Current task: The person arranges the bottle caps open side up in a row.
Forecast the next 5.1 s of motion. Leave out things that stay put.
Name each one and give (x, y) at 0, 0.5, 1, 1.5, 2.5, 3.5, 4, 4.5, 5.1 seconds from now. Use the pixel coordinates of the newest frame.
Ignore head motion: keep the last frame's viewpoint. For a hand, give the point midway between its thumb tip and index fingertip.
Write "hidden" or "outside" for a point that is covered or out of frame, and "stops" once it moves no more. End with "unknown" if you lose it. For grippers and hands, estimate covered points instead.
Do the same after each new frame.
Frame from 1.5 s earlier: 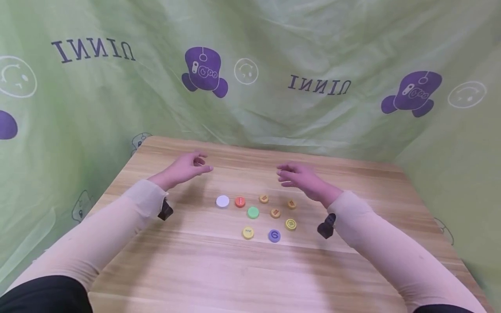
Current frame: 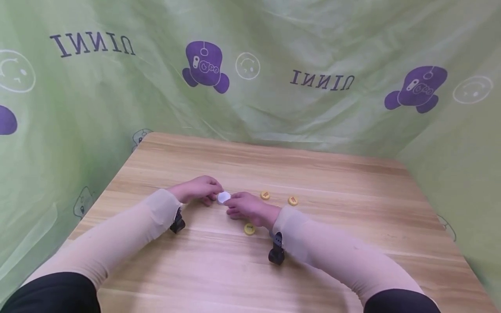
white bottle cap: (224, 197) (223, 197) (222, 196) (228, 188) (226, 171) (228, 167) stops
left hand: (222, 194) (221, 195) (219, 194) (225, 187) (220, 167) (224, 161) (226, 162) (226, 163) (234, 184)
right hand: (224, 204) (222, 204) (223, 200) (229, 189) (229, 167) (233, 165) (233, 165) (233, 165) (240, 185)

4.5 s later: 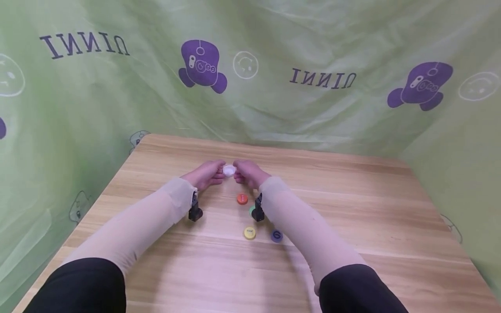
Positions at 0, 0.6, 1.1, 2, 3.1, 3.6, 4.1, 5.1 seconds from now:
red bottle cap: (242, 199) (242, 199) (240, 199) (237, 190) (240, 166) (242, 168) stops
left hand: (225, 165) (233, 186) (237, 198) (235, 189) (234, 163) (236, 162) (246, 169) (230, 159)
right hand: (232, 167) (240, 187) (242, 199) (238, 194) (245, 163) (246, 166) (247, 171) (242, 170)

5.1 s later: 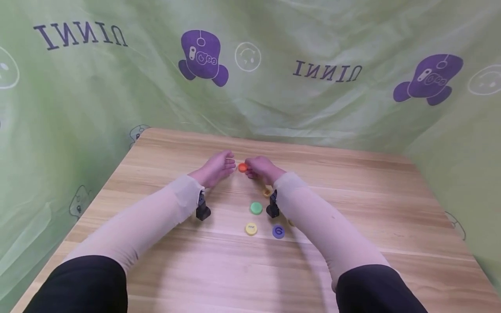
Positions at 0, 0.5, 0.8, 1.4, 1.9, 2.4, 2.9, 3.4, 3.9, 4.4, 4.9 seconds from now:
green bottle cap: (256, 208) (256, 208) (256, 208) (256, 208) (257, 207) (256, 203) (254, 192) (253, 180) (253, 170) (253, 164) (253, 161)
left hand: (231, 155) (232, 157) (239, 168) (247, 194) (251, 203) (252, 202) (251, 191) (251, 179) (248, 170) (250, 160) (249, 153)
right hand: (244, 166) (244, 168) (249, 171) (257, 191) (261, 208) (260, 206) (257, 195) (256, 183) (256, 173) (257, 162) (259, 159)

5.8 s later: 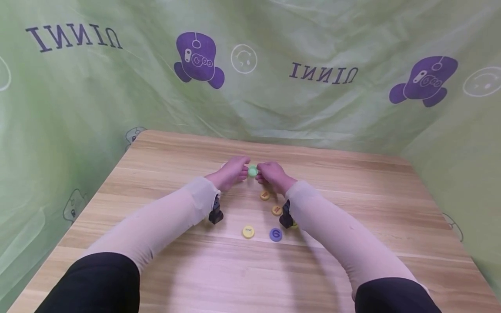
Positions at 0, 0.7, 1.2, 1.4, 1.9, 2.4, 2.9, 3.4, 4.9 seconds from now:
small orange bottle cap: (265, 195) (265, 195) (265, 195) (265, 195) (265, 195) (265, 196) (263, 195) (260, 189) (256, 172)
left hand: (249, 160) (238, 161) (250, 175) (253, 183) (259, 193) (264, 196) (262, 194) (259, 187) (254, 171)
right hand: (256, 170) (251, 170) (257, 173) (258, 177) (267, 188) (270, 197) (266, 197) (262, 193) (260, 170)

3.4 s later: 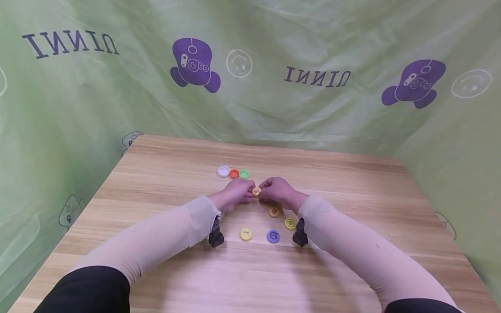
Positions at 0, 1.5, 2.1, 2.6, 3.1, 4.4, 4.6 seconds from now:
small orange bottle cap: (257, 190) (253, 174) (255, 164) (254, 167) (257, 172) (256, 178) (254, 177)
left hand: (256, 189) (251, 173) (252, 162) (250, 162) (256, 166) (252, 167) (249, 165)
right hand: (258, 195) (256, 172) (259, 161) (259, 166) (262, 170) (260, 174) (259, 174)

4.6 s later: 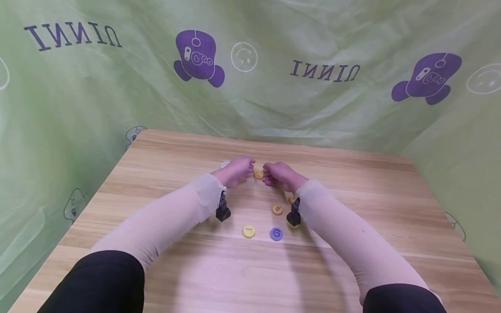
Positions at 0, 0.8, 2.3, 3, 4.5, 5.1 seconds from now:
small orange bottle cap: (292, 199) (292, 199) (295, 198) (293, 197) (278, 172) (277, 174)
left hand: (253, 162) (254, 170) (290, 200) (292, 204) (276, 164) (279, 162)
right hand: (263, 171) (264, 171) (300, 200) (295, 202) (283, 171) (284, 165)

